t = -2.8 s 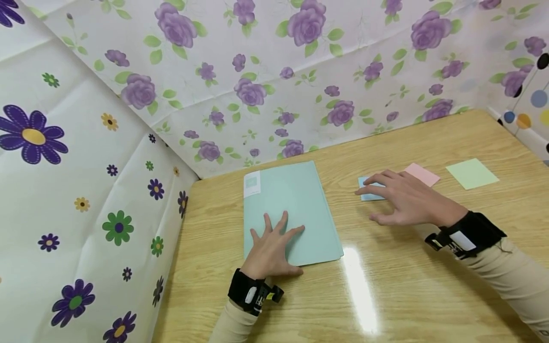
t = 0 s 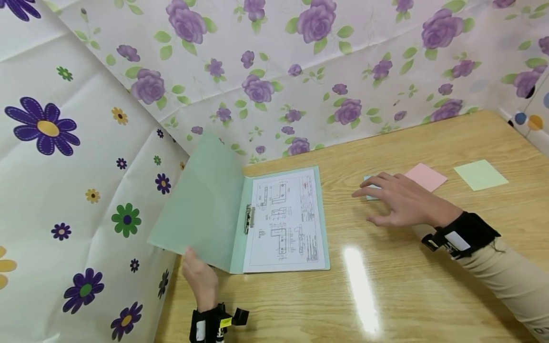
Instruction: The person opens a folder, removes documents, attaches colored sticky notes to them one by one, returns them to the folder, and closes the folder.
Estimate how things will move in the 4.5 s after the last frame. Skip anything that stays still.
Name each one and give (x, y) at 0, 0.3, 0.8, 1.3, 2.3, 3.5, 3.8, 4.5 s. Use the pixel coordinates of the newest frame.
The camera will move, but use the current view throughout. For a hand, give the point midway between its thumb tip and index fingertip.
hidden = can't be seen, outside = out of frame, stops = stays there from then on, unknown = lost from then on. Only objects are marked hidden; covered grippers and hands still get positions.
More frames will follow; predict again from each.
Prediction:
mint green folder: (238, 212) (236, 211) (237, 212) (237, 213) (238, 214) (250, 211) (254, 211) (273, 212)
left hand: (197, 252) (191, 256) (193, 254) (194, 254) (195, 255) (207, 251) (208, 248) (201, 244)
right hand: (355, 205) (356, 202) (326, 205) (303, 224) (308, 247) (328, 244) (333, 243) (356, 241)

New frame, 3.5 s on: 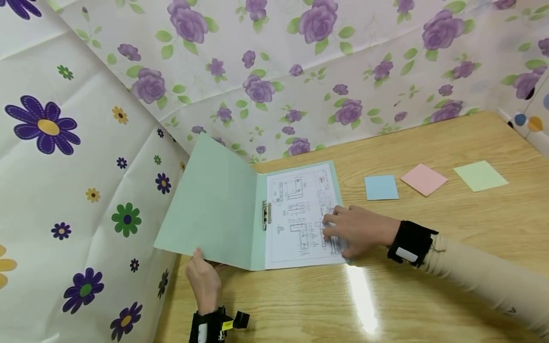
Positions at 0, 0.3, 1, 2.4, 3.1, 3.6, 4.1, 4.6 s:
mint green folder: (250, 212) (254, 212) (273, 212) (280, 210) (282, 211) (281, 212) (283, 215) (283, 218)
left hand: (207, 251) (208, 248) (201, 244) (210, 231) (247, 236) (252, 238) (256, 244) (264, 251)
right hand: (329, 244) (333, 244) (356, 241) (363, 243) (364, 243) (365, 244) stops

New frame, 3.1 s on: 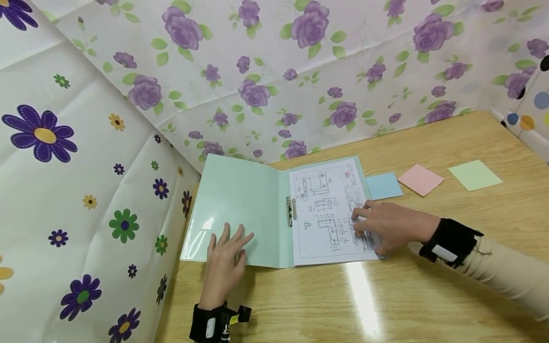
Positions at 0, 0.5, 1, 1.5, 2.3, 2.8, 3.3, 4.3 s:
left hand: (245, 239) (249, 241) (253, 247) (262, 253) (268, 252) (282, 249) (287, 249) (287, 249)
right hand: (361, 244) (361, 244) (363, 244) (365, 244) (365, 244) (365, 244) (366, 244) (325, 227)

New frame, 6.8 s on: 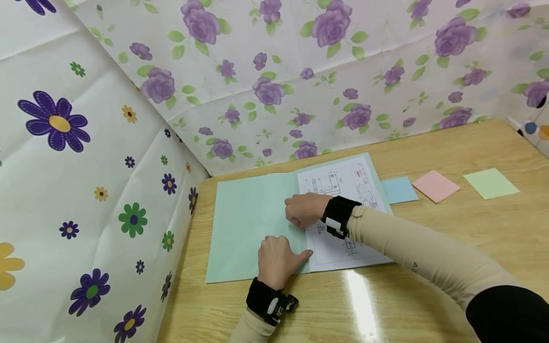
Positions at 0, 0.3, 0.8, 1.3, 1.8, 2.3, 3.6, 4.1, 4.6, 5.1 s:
right hand: (300, 224) (299, 223) (298, 226) (299, 227) (301, 227) (297, 218) (295, 187) (299, 192) stops

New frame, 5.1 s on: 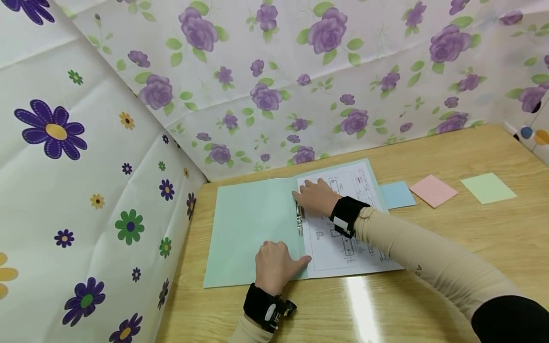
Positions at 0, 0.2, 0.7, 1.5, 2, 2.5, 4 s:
right hand: (294, 197) (294, 197) (292, 196) (314, 208) (354, 209) (356, 204) (377, 177)

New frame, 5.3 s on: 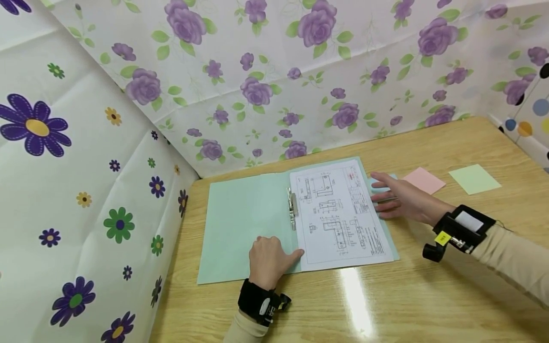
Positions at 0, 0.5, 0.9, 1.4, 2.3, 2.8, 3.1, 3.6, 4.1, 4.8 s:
mint green folder: (283, 220) (283, 220) (283, 220) (283, 220) (283, 220) (283, 220) (283, 220) (288, 219) (284, 218) (268, 216)
stack of printed technical drawings: (336, 214) (333, 215) (325, 212) (333, 211) (336, 210) (354, 198) (377, 185) (380, 183) stops
left hand: (288, 253) (288, 254) (288, 253) (288, 254) (288, 254) (288, 253) (289, 253) (289, 253) (283, 252) (264, 244)
right hand: (367, 179) (359, 181) (346, 184) (338, 190) (346, 199) (366, 186) (390, 178) (392, 177) stops

